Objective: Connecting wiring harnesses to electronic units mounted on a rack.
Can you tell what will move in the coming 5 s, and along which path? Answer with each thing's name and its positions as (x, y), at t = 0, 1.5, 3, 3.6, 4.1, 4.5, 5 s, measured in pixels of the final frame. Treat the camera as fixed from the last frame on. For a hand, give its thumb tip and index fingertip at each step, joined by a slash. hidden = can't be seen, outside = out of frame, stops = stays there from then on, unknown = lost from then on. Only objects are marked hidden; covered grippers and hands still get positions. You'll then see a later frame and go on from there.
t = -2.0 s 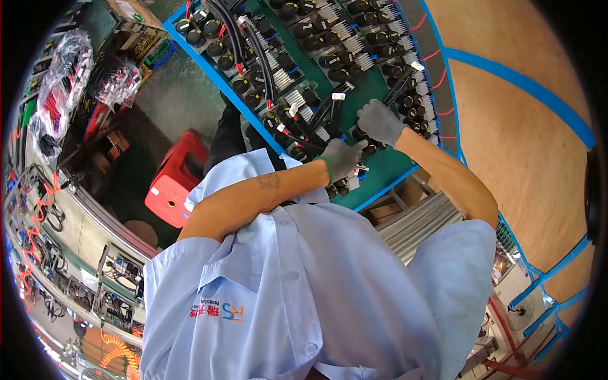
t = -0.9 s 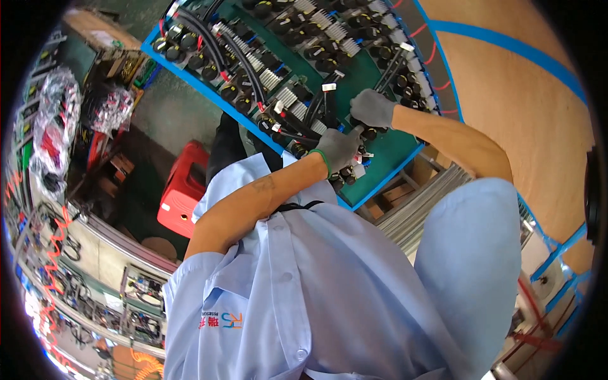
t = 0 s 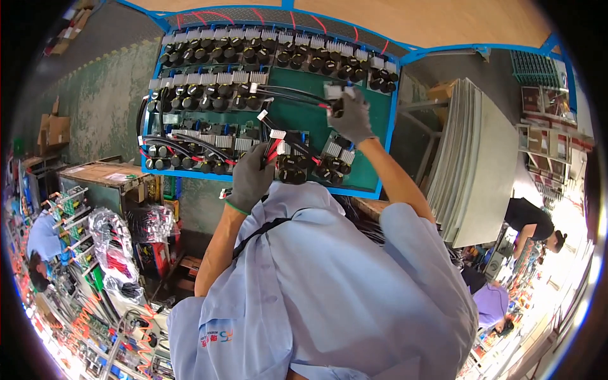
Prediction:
circuit unit with capacitors and heat sink: (340, 104) (351, 162) stops
circuit unit with capacitors and heat sink: (252, 91) (252, 91) (252, 85) (327, 102) (324, 106) (331, 110) (337, 110)
black wiring harness with white plugs: (270, 154) (265, 146) (293, 114) (375, 141) (385, 101) (361, 78) (354, 69)
black wiring harness with white plugs: (255, 171) (246, 168) (258, 134) (262, 157) (275, 147) (260, 148) (249, 154)
left hand: (272, 159)/(269, 146) (255, 139)/(260, 144) (269, 155)/(268, 150) (280, 140)/(275, 139) (291, 129)/(287, 130) (270, 126)/(269, 125) (251, 136)/(257, 146)
right hand: (331, 113)/(342, 96) (261, 127)/(261, 134) (263, 78)/(274, 88) (346, 105)/(351, 113) (324, 108)/(344, 95) (324, 98)/(323, 98) (330, 99)/(332, 99)

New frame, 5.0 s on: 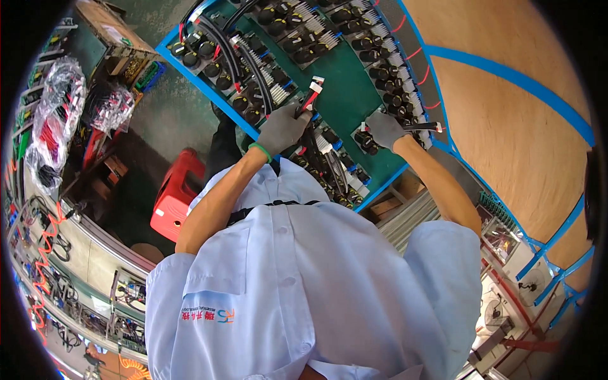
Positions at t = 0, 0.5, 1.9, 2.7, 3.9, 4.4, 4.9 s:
black wiring harness with white plugs: (410, 127) (414, 130) (406, 129) (403, 115) outside outside outside
black wiring harness with white plugs: (290, 122) (287, 124) (296, 115) (265, 115) (236, 10) (237, 3) (237, 3)
left hand: (309, 111)/(301, 120) (310, 113)/(305, 120) (313, 110)/(306, 120) (285, 106)/(282, 114) (234, 41)/(231, 21) stops
right hand: (373, 128)/(373, 128) (377, 124)/(374, 122) (369, 128)/(369, 128) (368, 123)/(370, 126) outside outside outside

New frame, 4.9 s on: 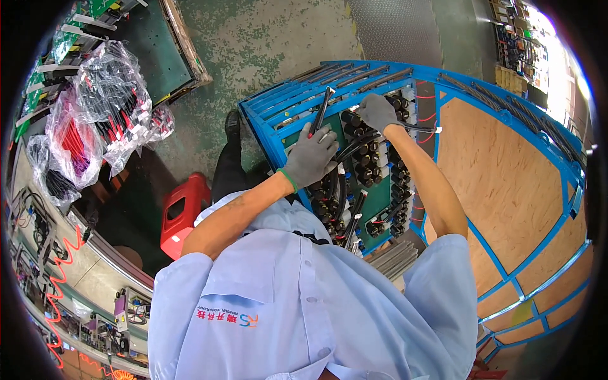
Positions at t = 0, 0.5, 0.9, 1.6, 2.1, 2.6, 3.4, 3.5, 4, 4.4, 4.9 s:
black wiring harness with white plugs: (404, 125) (402, 129) (401, 126) (400, 98) (396, 89) (391, 81) (389, 83) (389, 82) (393, 88) (388, 81) (380, 72)
left hand: (334, 163)/(336, 144) (355, 143)/(354, 117) (351, 147)/(354, 119) (351, 145)/(352, 119) (351, 145)/(351, 119) (349, 144)/(350, 118) (348, 145)/(349, 119) (348, 144)/(349, 119) (348, 147)/(351, 121) (349, 142)/(347, 120) (189, 148)/(180, 139)
right hand: (359, 110)/(365, 111) (358, 109)/(363, 110) (359, 111)/(363, 111) (365, 108)/(366, 108) (361, 105)/(363, 105) (359, 102)/(359, 101) (354, 108)/(360, 98) (354, 107)/(359, 98) (358, 102)/(358, 101) (351, 95)/(352, 94) (353, 90)/(354, 85)

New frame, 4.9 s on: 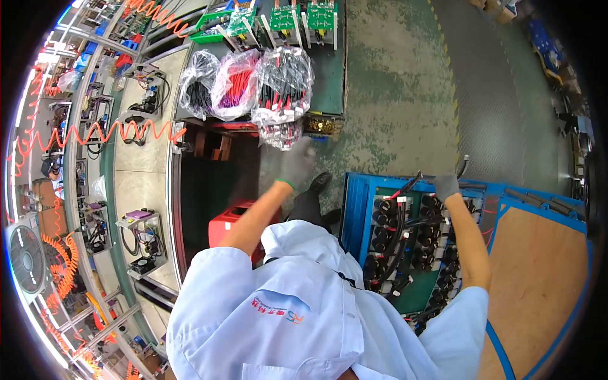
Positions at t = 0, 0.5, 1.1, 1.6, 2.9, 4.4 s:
bundle of black and red wiring harnesses: hidden hidden hidden (284, 106) (277, 99) (262, 97)
left hand: (311, 150)/(309, 141) (293, 102)/(281, 103) (292, 101)/(287, 105) (289, 102)/(285, 106) (284, 96)/(284, 102) (280, 114)/(272, 85)
right hand: (437, 185)/(438, 182) (398, 186)/(405, 176) (308, 158)/(311, 152) (286, 134)/(294, 113) (287, 88)/(281, 98) (284, 103)/(277, 115)

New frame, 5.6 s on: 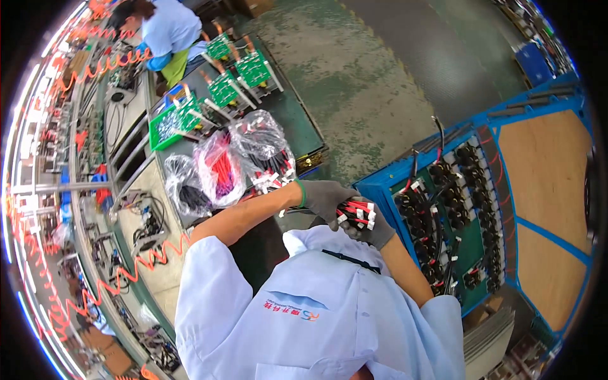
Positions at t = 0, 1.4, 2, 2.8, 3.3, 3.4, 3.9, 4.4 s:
bundle of black and red wiring harnesses: (344, 211) (379, 204) (419, 226) (408, 222) (416, 222) (426, 218) (426, 214) (416, 222)
black wiring harness with white plugs: hidden (425, 223) (490, 235) (457, 231) (469, 228) (471, 233) (454, 207) (459, 199)
left hand: (335, 227)/(358, 202) (393, 200)/(390, 189) (428, 234)/(433, 219) (421, 225)/(427, 208) (427, 227)/(435, 206) (435, 225)/(443, 207) (440, 218)/(442, 209) (428, 227)/(431, 217)
right hand: (354, 196)/(341, 209) (442, 239)/(441, 226) (502, 206)/(496, 201) (440, 200)/(445, 191) (460, 192)/(452, 199) (456, 195)/(449, 206) (447, 209)/(443, 203) (451, 200)/(455, 196)

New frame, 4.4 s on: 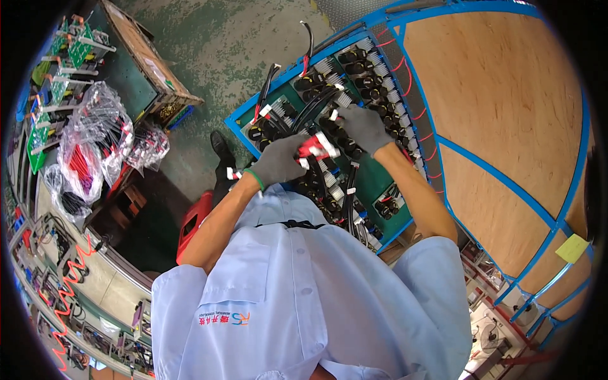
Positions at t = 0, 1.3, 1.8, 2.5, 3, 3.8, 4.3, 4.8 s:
left hand: (303, 162)/(306, 149) (303, 171)/(306, 159) (304, 170)/(307, 159) stops
right hand: (338, 122)/(342, 116) (352, 113)/(346, 109) (344, 107)/(346, 107) stops

